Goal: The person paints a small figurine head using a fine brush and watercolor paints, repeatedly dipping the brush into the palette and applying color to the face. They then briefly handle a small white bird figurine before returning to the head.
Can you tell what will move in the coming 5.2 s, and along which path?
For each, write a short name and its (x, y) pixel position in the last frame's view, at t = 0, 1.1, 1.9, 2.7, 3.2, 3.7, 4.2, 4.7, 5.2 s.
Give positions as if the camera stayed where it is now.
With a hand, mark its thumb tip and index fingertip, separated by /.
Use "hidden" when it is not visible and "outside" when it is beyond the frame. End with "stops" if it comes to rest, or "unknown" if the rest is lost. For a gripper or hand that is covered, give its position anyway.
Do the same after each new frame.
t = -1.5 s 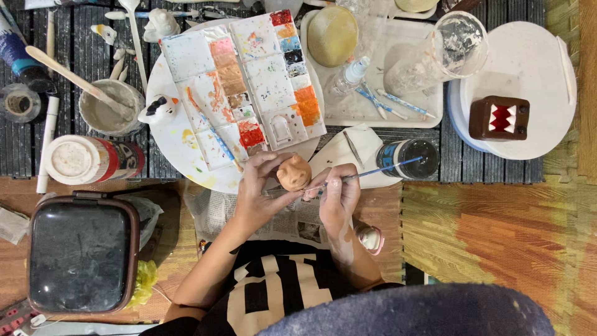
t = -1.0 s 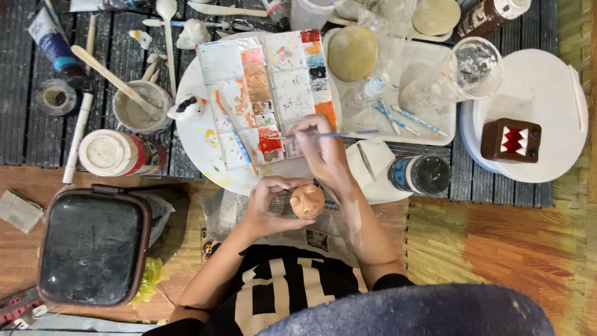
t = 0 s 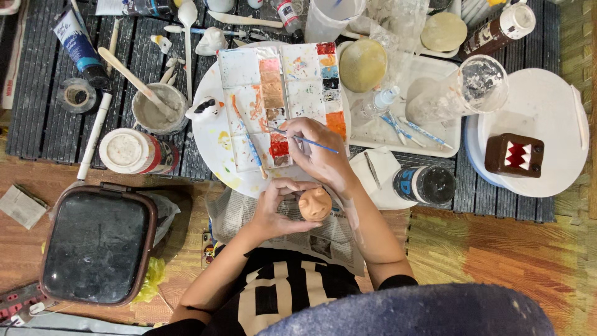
small tan figurine head: (315, 204) (308, 188) stops
fine blue paintbrush: (304, 140) (389, 184) (394, 184) (390, 186) (361, 225) (354, 227) (360, 240) (353, 243) (349, 209)
left hand: (317, 224)/(296, 189) (309, 200)/(289, 175) (308, 198)/(292, 176) (311, 209)/(291, 168) (313, 209)/(289, 167) stops
right hand: (288, 139)/(293, 134) (385, 181)/(379, 177) (391, 181)/(382, 178) (384, 188)/(374, 183) (358, 214)/(354, 207) (341, 214)/(346, 212) (358, 227)/(352, 218) (341, 232)/(355, 227) (314, 201)/(348, 197)

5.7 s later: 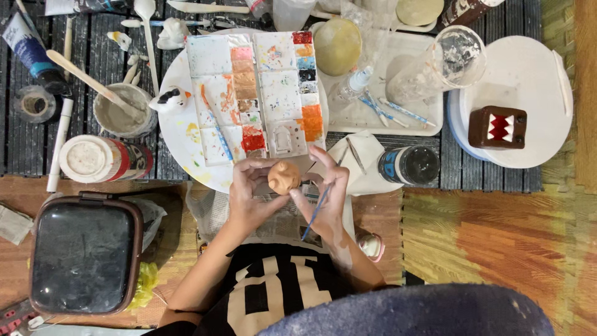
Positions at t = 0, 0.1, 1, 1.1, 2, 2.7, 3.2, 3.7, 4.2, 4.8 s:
small tan figurine head: (284, 177) (283, 178) (280, 186) (282, 186) (278, 189) (280, 181) (284, 182) stops
fine blue paintbrush: (326, 194) (330, 187) (305, 101) (274, 91) (287, 93) (347, 182) (351, 186) stops
left hand: (292, 194)/(262, 163) (293, 197)/(261, 163) (283, 208)/(266, 163) (284, 209)/(267, 165) (281, 213)/(266, 165) (286, 202)/(263, 163) (291, 201)/(268, 165) stops
right hand: (294, 189)/(323, 176) (308, 174)/(326, 171) (286, 103)/(287, 103) (254, 99)/(264, 95) (266, 96)/(263, 95) (322, 186)/(319, 186) (325, 191)/(321, 186) (325, 192)/(321, 187) (327, 189)/(323, 185) (330, 184)/(325, 183)

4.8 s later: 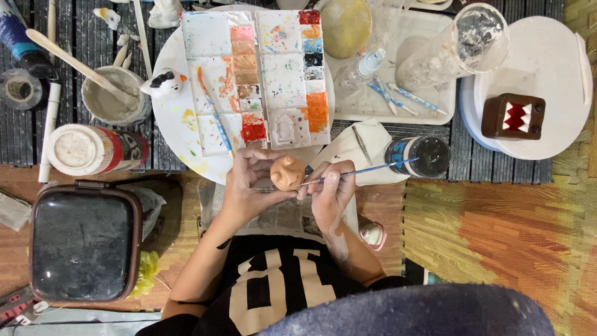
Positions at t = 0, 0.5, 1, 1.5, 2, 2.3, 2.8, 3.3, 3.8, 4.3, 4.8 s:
fine blue paintbrush: (358, 172) (359, 171) (357, 170) (360, 172) (361, 164) (361, 169) (359, 177) (357, 186) (365, 181) (369, 174) (366, 164)
right hand: (334, 174)/(328, 172) (339, 173)/(332, 172) (334, 169)/(328, 170) (339, 172)/(332, 173) (338, 164)/(332, 166) (340, 168)/(333, 170) (332, 181)/(327, 177) (322, 186)/(320, 182) (335, 181)/(331, 178) (339, 172)/(335, 170) (346, 160)/(339, 164)

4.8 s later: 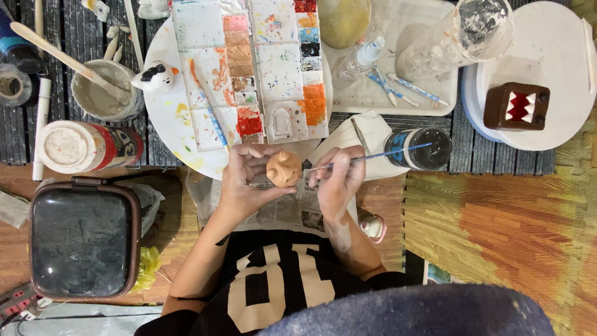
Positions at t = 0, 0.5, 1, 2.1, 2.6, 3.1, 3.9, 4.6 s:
fine blue paintbrush: (366, 158) (384, 118) (283, 61) (343, 117) (350, 174) (348, 180) (354, 174) (358, 173)
left hand: (293, 189)/(262, 153) (281, 182)/(254, 150) (283, 189)/(255, 151) (285, 194)/(255, 155) stops
right hand: (345, 154)/(338, 158) (338, 108)/(340, 102) (245, 77)/(250, 69) (335, 113)/(333, 112) (321, 177)/(319, 175) (316, 185)/(314, 179) (322, 177)/(320, 172) (328, 174)/(324, 171)

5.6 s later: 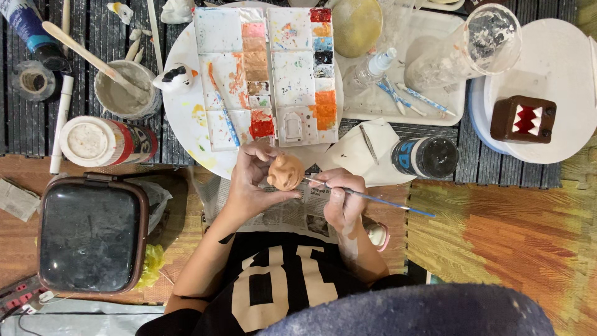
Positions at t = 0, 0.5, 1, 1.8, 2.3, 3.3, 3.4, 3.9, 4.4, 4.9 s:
small tan figurine head: (285, 173) (286, 172) (286, 172) (286, 169) (287, 169) (273, 161) (271, 164) (261, 184) (253, 180) (252, 177)
fine blue paintbrush: (368, 196) (363, 204) (368, 195) (360, 203) (379, 197) (365, 176) (361, 175) (365, 168) (340, 144) (293, 122)
left hand: (297, 196)/(267, 158) (296, 194)/(266, 156) (297, 194)/(268, 157) (297, 193)/(269, 152) (297, 193)/(269, 153) (286, 171)/(249, 154) (289, 173)/(249, 159) (276, 196)/(238, 187) (268, 190)/(230, 183) (268, 185)/(229, 179)
right hand: (335, 192)/(334, 180) (325, 198)/(325, 189) (336, 194)/(333, 184) (324, 197)/(325, 188) (350, 187)/(351, 181) (345, 175)/(344, 169) (344, 175)/(341, 169) (340, 160)/(338, 156) (303, 141)/(308, 138) (260, 126)/(271, 123)

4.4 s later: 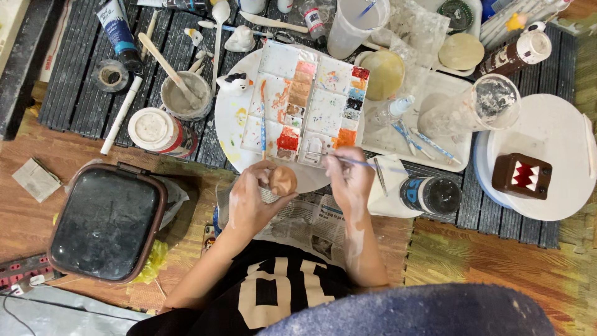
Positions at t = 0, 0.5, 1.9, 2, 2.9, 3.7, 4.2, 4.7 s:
fine blue paintbrush: (362, 163) (327, 138) (332, 119) (326, 114) (311, 121) (315, 118) stops
right hand: (331, 157)/(335, 155) (298, 137)/(308, 136) (306, 120)/(312, 117) (298, 115)/(303, 111) (293, 122)/(290, 118) (295, 122)/(291, 117) (294, 117)/(294, 110) (293, 115)/(293, 110)

